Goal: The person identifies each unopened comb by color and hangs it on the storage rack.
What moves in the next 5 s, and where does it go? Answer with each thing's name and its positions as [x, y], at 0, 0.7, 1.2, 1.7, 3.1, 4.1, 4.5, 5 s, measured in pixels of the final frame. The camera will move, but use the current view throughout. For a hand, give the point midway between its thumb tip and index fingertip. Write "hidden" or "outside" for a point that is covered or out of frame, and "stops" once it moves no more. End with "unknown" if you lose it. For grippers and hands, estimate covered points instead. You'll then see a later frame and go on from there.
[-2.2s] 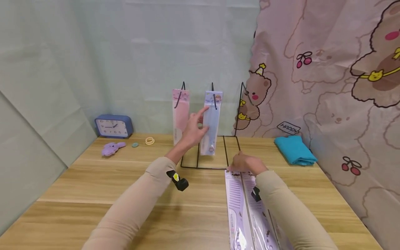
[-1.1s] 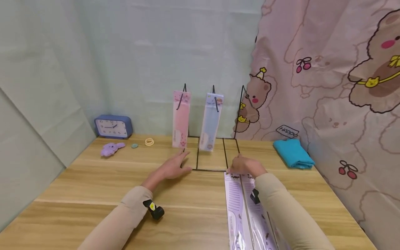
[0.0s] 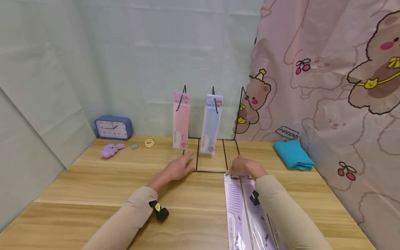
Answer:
purple comb in clear packaging: [274, 228] [274, 228] [274, 228] [274, 228] [276, 214] [280, 173] [264, 152] [247, 151]
left hand: [187, 160] [192, 166] stops
right hand: [224, 171] [226, 168] [253, 173] [269, 186] [267, 191] [275, 162] [265, 152] [247, 148]

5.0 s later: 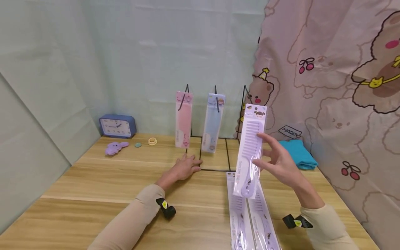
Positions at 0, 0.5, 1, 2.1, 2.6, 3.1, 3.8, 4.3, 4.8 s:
purple comb in clear packaging: [250, 151] [251, 150] [247, 140] [244, 129] [237, 128] stops
purple comb in clear packaging: [259, 211] [259, 211] [259, 211] [259, 211] [259, 211] [259, 211] [259, 211] [265, 212] [273, 208]
right hand: [250, 147] [250, 146] [245, 138] [240, 142] [245, 148] [247, 174] [249, 188] [253, 190] [256, 186]

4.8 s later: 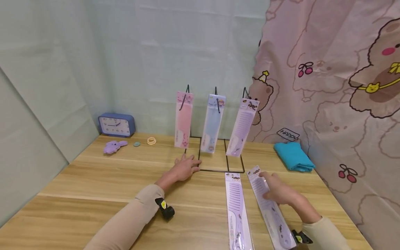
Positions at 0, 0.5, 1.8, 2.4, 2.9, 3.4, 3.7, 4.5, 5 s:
purple comb in clear packaging: [271, 208] [276, 189] [254, 154] [253, 143] [247, 136] [245, 134] [240, 128] stops
right hand: [254, 186] [265, 171] [251, 144] [250, 136] [245, 130] [242, 131] [248, 132] [246, 162] [232, 187]

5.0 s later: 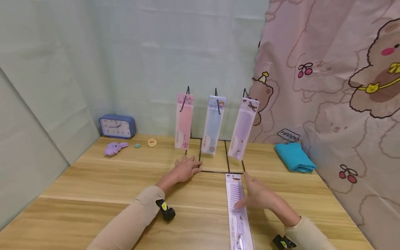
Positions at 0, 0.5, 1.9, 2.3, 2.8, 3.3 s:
purple comb in clear packaging: [238, 212] [238, 213] [250, 153] [249, 149] [245, 136] [243, 131]
right hand: [233, 188] [228, 193] [248, 153] [248, 144] [243, 135] [239, 136]

